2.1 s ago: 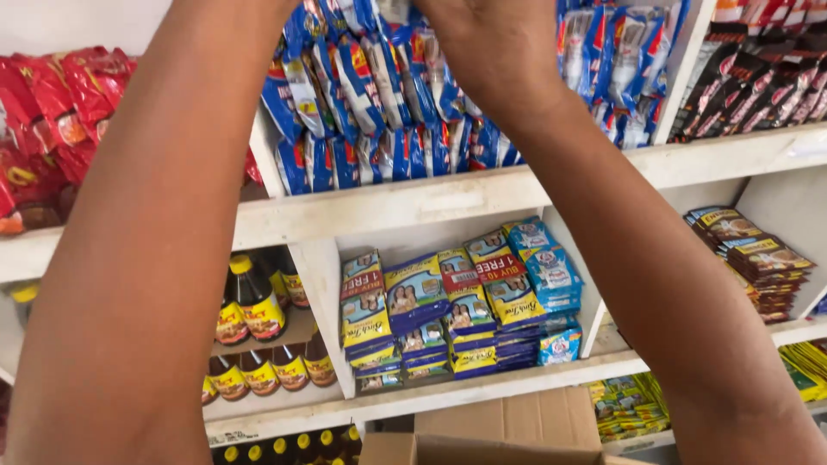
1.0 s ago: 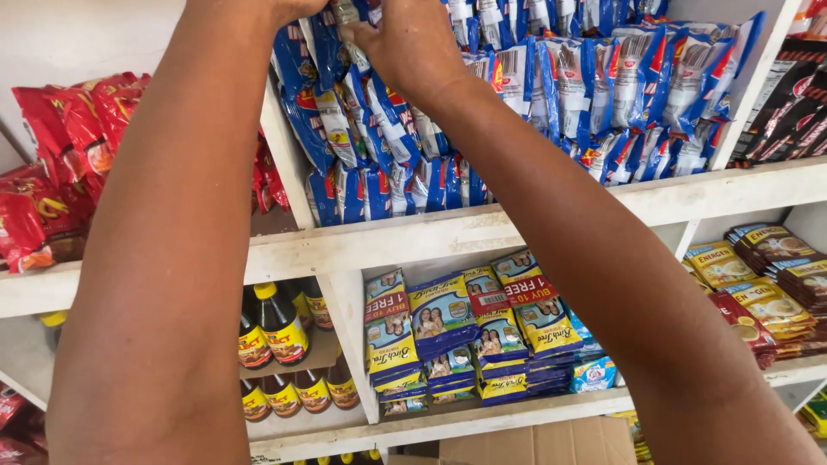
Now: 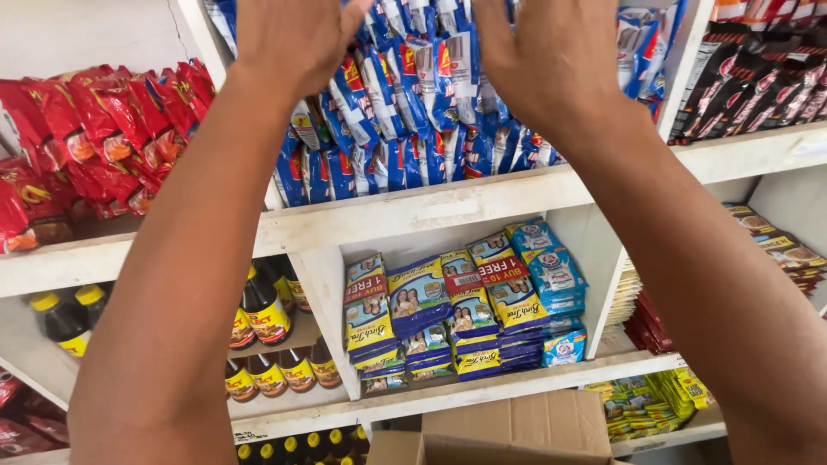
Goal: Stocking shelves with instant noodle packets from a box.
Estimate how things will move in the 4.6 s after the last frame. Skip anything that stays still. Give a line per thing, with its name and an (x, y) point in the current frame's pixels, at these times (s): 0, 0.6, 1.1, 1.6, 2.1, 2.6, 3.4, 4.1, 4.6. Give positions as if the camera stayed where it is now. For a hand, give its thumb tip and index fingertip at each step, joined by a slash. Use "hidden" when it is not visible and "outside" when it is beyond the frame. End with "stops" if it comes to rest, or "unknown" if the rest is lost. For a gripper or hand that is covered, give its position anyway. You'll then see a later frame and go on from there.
right hand: outside (583, 339)/(580, 312) outside/(569, 453) outside outside outside (539, 464)/outside outside outside

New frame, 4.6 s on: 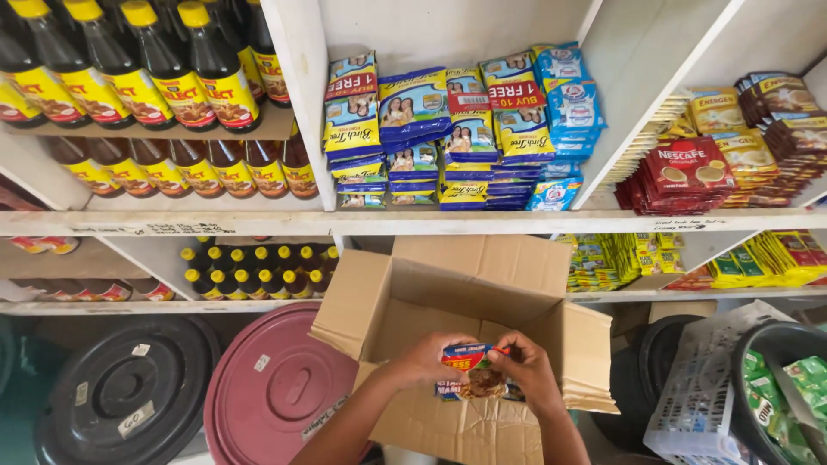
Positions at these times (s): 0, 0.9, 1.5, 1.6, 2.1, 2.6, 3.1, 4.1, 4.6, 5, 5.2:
blue instant noodle packet: (470, 371) (470, 358) (488, 348) (499, 330) (495, 241) (490, 225) outside outside outside outside outside
left hand: (467, 383)/(475, 347) (442, 350)/(435, 336) (484, 358)/(473, 299) (488, 343)/(473, 290) (493, 272)/(469, 202) (469, 236)/(458, 179) outside outside outside unknown
right hand: (492, 354)/(499, 350) (503, 329)/(487, 332) (492, 297)/(487, 301) (512, 277)/(509, 276) (501, 306)/(517, 266) (494, 273)/(523, 223) (529, 6)/outside outside outside outside outside

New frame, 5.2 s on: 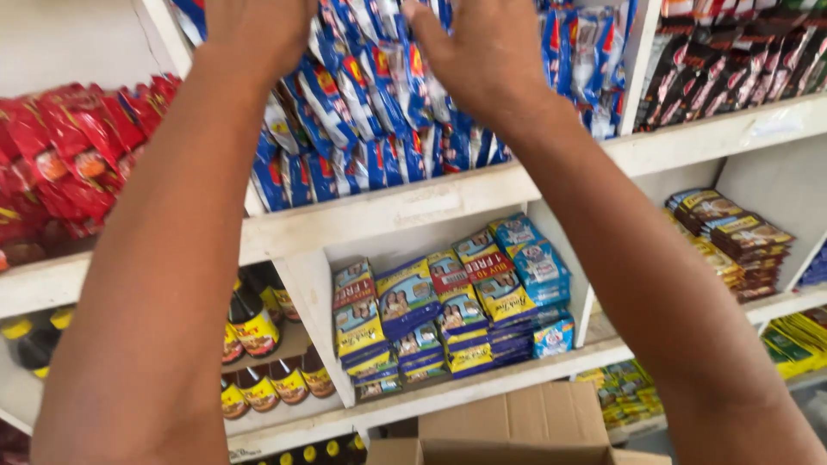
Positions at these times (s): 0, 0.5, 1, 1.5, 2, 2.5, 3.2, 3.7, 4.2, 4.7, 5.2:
right hand: (411, 13)/(433, 1) (506, 251)/(506, 218) outside/(511, 462) outside outside outside outside/(544, 461) outside outside/(542, 452) outside outside

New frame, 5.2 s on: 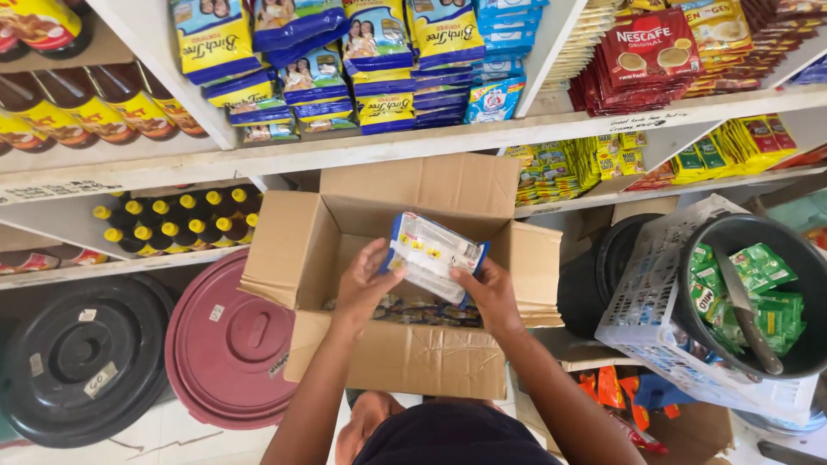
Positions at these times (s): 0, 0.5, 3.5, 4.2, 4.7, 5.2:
blue instant noodle packet: (434, 257) (417, 260) hidden hidden hidden hidden
right hand: (453, 271)/(453, 260) (460, 254)/(443, 256) unknown

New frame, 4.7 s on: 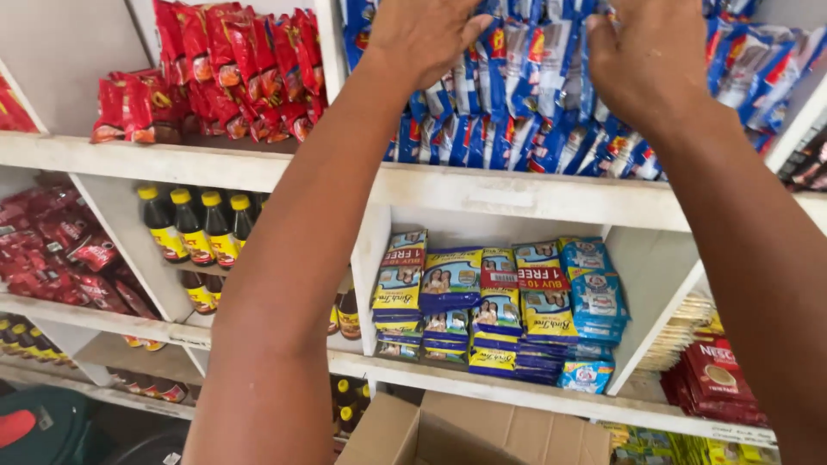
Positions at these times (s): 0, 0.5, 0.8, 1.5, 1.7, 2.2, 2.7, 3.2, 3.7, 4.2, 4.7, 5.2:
right hand: (596, 26)/(599, 2) (600, 141)/(609, 109) (549, 375)/(546, 352) outside outside outside outside outside outside outside outside outside

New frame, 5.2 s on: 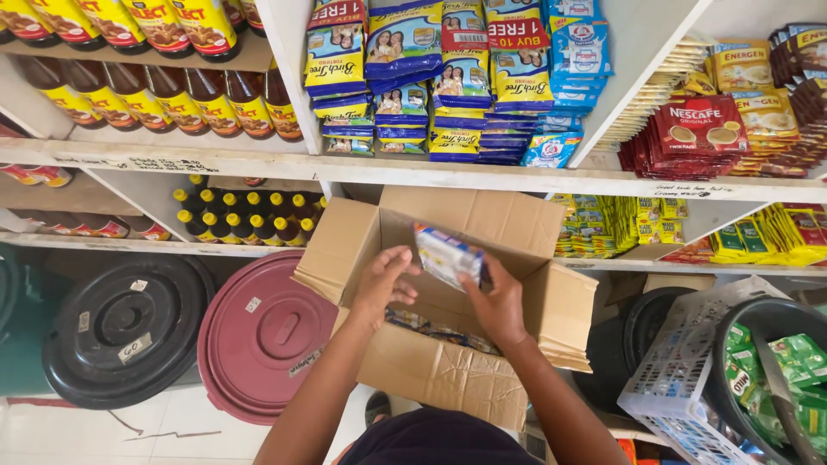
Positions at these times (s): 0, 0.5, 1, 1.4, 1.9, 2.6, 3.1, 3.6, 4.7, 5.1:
blue instant noodle packet: (450, 258) (455, 263) (502, 214) (579, 126) hidden outside outside outside hidden hidden
left hand: (404, 254)/(410, 252) (429, 268)/(419, 241) (452, 210)/(455, 181) (497, 120)/(487, 38) unknown
right hand: (462, 277)/(468, 253) (476, 270)/(469, 263) (519, 232)/(536, 185) (566, 166)/(615, 116) unknown

